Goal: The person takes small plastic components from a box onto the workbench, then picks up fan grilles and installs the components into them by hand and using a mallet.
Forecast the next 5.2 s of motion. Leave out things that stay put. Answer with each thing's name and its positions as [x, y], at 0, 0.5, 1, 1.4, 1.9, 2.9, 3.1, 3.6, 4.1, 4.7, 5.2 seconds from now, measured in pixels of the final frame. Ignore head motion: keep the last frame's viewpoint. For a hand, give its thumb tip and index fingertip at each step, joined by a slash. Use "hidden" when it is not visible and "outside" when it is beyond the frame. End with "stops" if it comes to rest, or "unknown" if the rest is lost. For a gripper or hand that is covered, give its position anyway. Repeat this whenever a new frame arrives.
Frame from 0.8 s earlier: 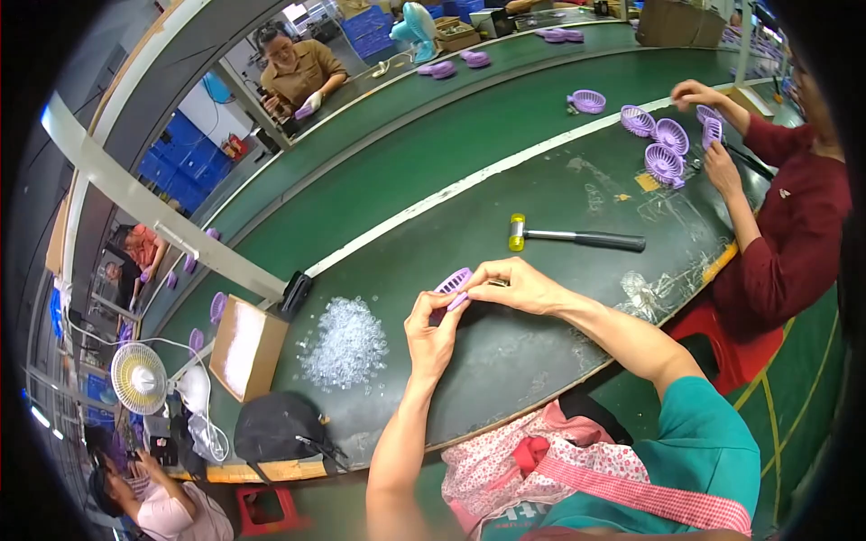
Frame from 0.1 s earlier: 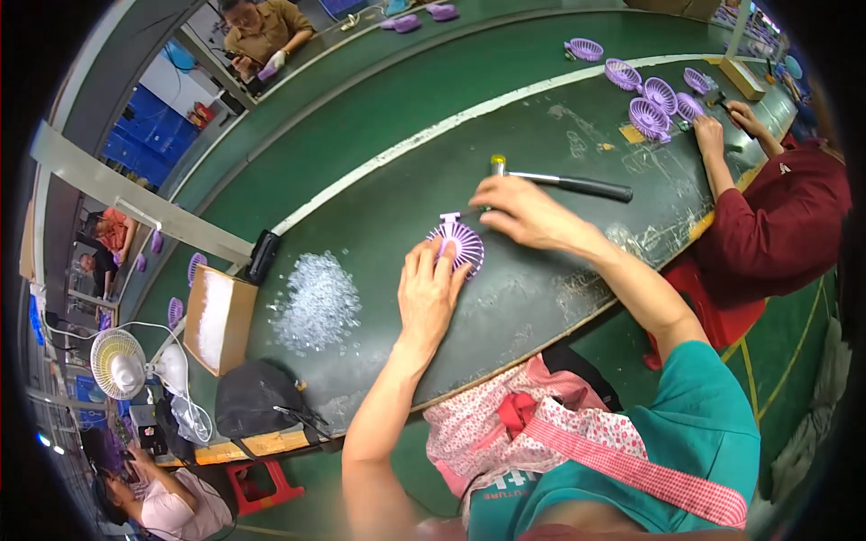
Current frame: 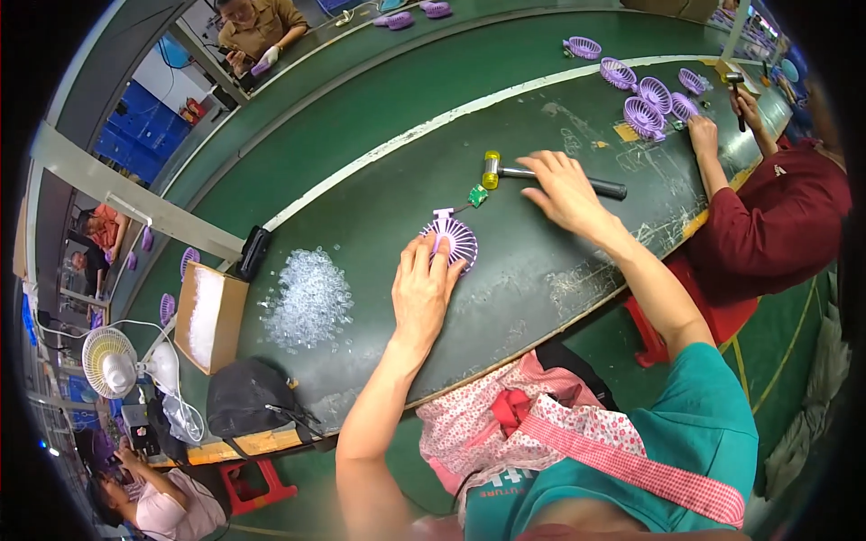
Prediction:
purple fan grille with wired circuit board: [449, 245] [453, 248] [435, 255] [431, 262] [427, 274] [436, 273] [429, 271] [437, 249] [600, 48] stops
yellow-headed mallet with black handle: [552, 179] [502, 215] [546, 168] stops
purple fan grille with wired circuit board: [643, 116] [643, 116] [643, 116] [643, 116] [643, 116] [643, 116] [643, 116] [643, 116] [643, 116] [511, 155] [403, 221]
left hand: [456, 263]/[444, 239] [455, 262]/[446, 242] [337, 250]/[334, 248] [377, 242]/[375, 239] [389, 237]/[392, 229] [406, 238]/[409, 233] [404, 236]/[407, 233] [389, 232]/[395, 225] [397, 232]/[397, 222] [459, 247]/[442, 206] [438, 237]/[432, 209]
right hand: [530, 185]/[524, 162] [486, 219]/[480, 204] [448, 224]/[439, 214] [428, 228]/[424, 224] [423, 239]/[414, 230] [432, 236]/[432, 226] [438, 228]/[439, 221] [418, 213]/[417, 213] [581, 107]/[580, 97] [526, 197]/[522, 188] [452, 242]/[437, 208]

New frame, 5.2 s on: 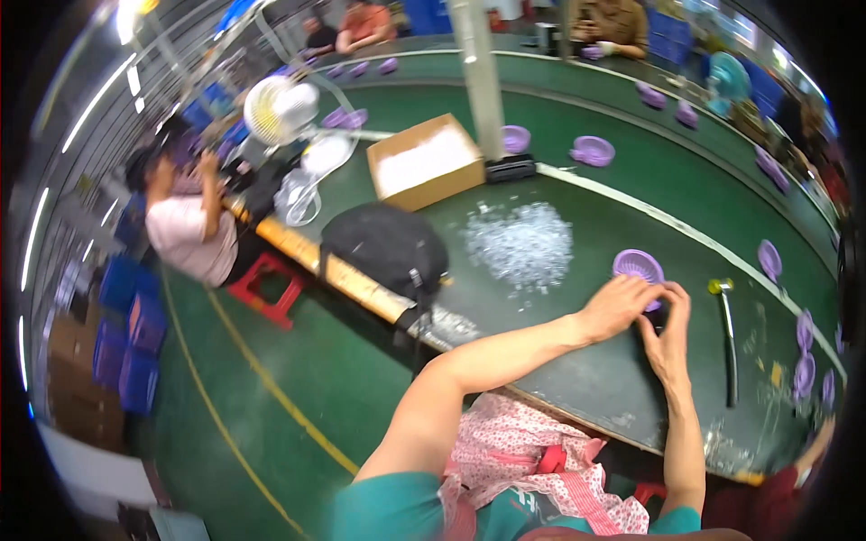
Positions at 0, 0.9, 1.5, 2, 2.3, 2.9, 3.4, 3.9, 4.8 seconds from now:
purple fan grille with wired circuit board: [637, 273] [642, 278] [648, 308] [653, 321] [647, 325] [650, 324] [647, 328] [647, 328] [632, 324]
left hand: [642, 307]/[660, 288] [632, 303]/[638, 297] [635, 311]/[629, 301] [637, 326]/[651, 303] [630, 342]/[641, 319] [636, 345]/[651, 324] [617, 260]/[624, 250] [554, 225]/[554, 220] [630, 282]/[634, 272]
right hand: [644, 320]/[663, 290] [643, 309]/[643, 303] [660, 312]/[646, 305] [669, 295]/[668, 295] [664, 319]/[671, 300] [718, 331]/[722, 314] [712, 334]/[718, 321] [649, 306]/[649, 301] [655, 300]/[654, 293]

